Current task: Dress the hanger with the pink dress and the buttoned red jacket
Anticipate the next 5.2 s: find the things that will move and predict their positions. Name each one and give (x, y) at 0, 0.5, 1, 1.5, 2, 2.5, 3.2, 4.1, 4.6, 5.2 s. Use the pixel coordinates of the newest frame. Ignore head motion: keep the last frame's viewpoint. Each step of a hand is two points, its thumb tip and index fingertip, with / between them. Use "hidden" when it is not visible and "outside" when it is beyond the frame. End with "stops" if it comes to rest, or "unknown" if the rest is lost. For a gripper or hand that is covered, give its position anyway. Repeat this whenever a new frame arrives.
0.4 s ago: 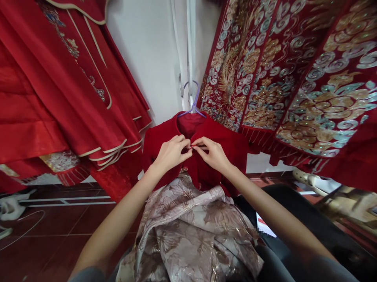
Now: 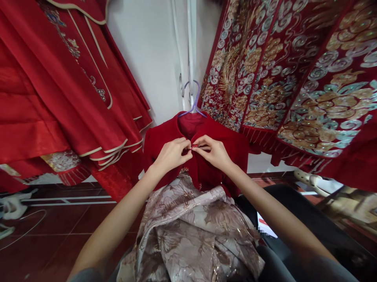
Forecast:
left hand: (190, 152)/(191, 152) (184, 150)/(188, 150) (179, 160)/(189, 169) (186, 171)/(182, 168) (175, 164)/(169, 157) (171, 160)/(170, 156) (169, 159)/(172, 157) (174, 182)/(163, 168) (172, 179)/(161, 168) (166, 181)/(160, 174)
right hand: (195, 149)/(195, 146) (195, 165)/(200, 148) (199, 172)/(199, 168) (187, 182)/(190, 178) (180, 166)/(179, 161) (174, 157)/(173, 155) (175, 158)/(172, 156) (195, 181)/(193, 179) (195, 184)/(193, 178) (190, 186)/(190, 184)

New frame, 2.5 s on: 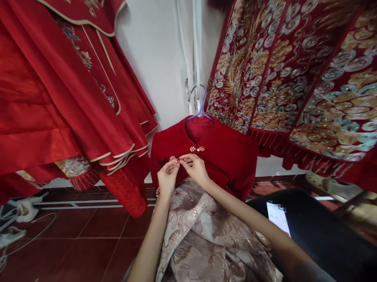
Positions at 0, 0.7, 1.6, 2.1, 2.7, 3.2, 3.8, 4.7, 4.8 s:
left hand: (179, 164)/(177, 160) (176, 163)/(179, 161) (181, 186)/(171, 172) (179, 183)/(168, 171) (173, 185)/(167, 178) (170, 185)/(171, 184) (191, 196)/(190, 195) (186, 192)/(180, 185) (185, 191)/(180, 186)
right hand: (182, 161)/(180, 159) (182, 162)/(180, 160) (204, 185)/(201, 183) (203, 188)/(201, 182) (198, 191)/(198, 189) (197, 191)/(199, 188) (199, 187)/(196, 186) (190, 186)/(186, 183) (188, 185)/(184, 183)

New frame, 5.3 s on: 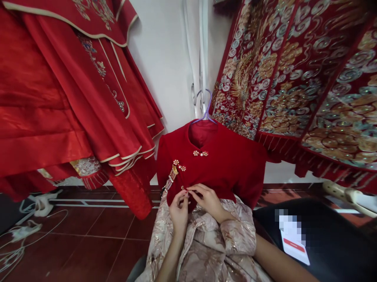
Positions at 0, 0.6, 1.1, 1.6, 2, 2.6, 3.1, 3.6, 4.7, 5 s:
red buttoned jacket: (206, 166) (206, 167) (205, 167) (205, 167) (205, 167) (206, 166) (207, 164) (210, 165) (211, 141) (212, 138)
left hand: (187, 195)/(185, 191) (186, 193)/(182, 189) (188, 195)/(186, 189) (187, 194)/(186, 192) (188, 195)/(186, 195) (179, 167)/(179, 164) (182, 163)/(183, 159) (202, 156)/(201, 151) (192, 152)/(187, 150) (185, 150)/(173, 143)
right hand: (192, 192)/(186, 190) (195, 192)/(189, 187) (197, 196)/(192, 189) (197, 196)/(192, 191) (195, 197)/(192, 193) (196, 201)/(191, 201) (196, 200)/(191, 200) (196, 200)/(191, 200) (213, 171)/(233, 152) (234, 153)/(252, 139)

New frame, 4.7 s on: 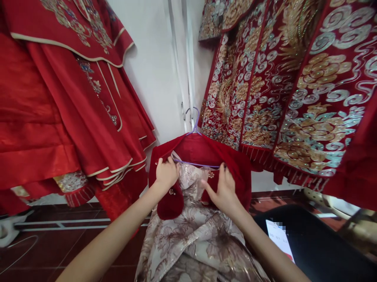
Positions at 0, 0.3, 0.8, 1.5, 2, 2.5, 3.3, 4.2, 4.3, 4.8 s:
red buttoned jacket: (198, 155) (199, 152) (197, 154) (226, 204) stops
left hand: (182, 164)/(178, 162) (176, 162)/(165, 155) (173, 159)/(157, 148) (153, 151)/(154, 152) (157, 177)/(157, 176) (183, 167)/(185, 168) unknown
right hand: (203, 182)/(220, 163) (220, 165)/(236, 152) (223, 155)/(233, 157) (243, 165)/(240, 159) (244, 183)/(230, 196) (253, 186)/(239, 192) (253, 164)/(249, 164) (234, 150)/(235, 143) (236, 148)/(235, 147) (235, 145)/(236, 147)

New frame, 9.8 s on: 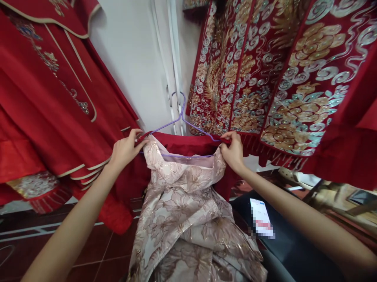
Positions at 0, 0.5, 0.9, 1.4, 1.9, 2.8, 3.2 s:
red buttoned jacket: (187, 147) (183, 145) (183, 145) (184, 148) (185, 164) (184, 167) (185, 162)
left hand: (147, 142)/(141, 133) (160, 153)/(155, 142) (170, 151)/(169, 149) (176, 160)/(172, 159) (176, 159)/(176, 157) (180, 159)/(182, 160) (171, 157)/(180, 157)
right hand: (227, 144)/(226, 138) (199, 149)/(201, 143) (192, 164)/(196, 169) (194, 168)/(199, 155) (184, 158)/(182, 155) (183, 156)/(182, 152) (185, 184)/(185, 163)

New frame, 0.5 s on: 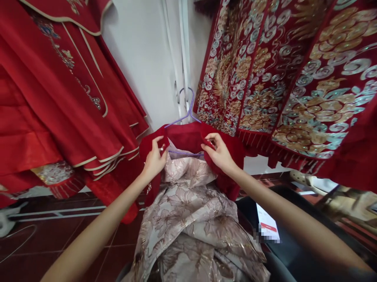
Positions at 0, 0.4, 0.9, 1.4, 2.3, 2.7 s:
red buttoned jacket: (188, 141) (189, 141) (190, 144) (190, 160) (189, 163) (191, 158)
left hand: (166, 148)/(161, 137) (176, 147)/(175, 145) (181, 156)/(178, 154) (182, 155)/(182, 153) (185, 155)/(187, 156) (176, 152)/(185, 153)
right hand: (205, 145)/(208, 140) (197, 160)/(201, 166) (199, 164)/(204, 151) (189, 154)/(187, 151) (189, 152)/(188, 148) (189, 180)/(190, 160)

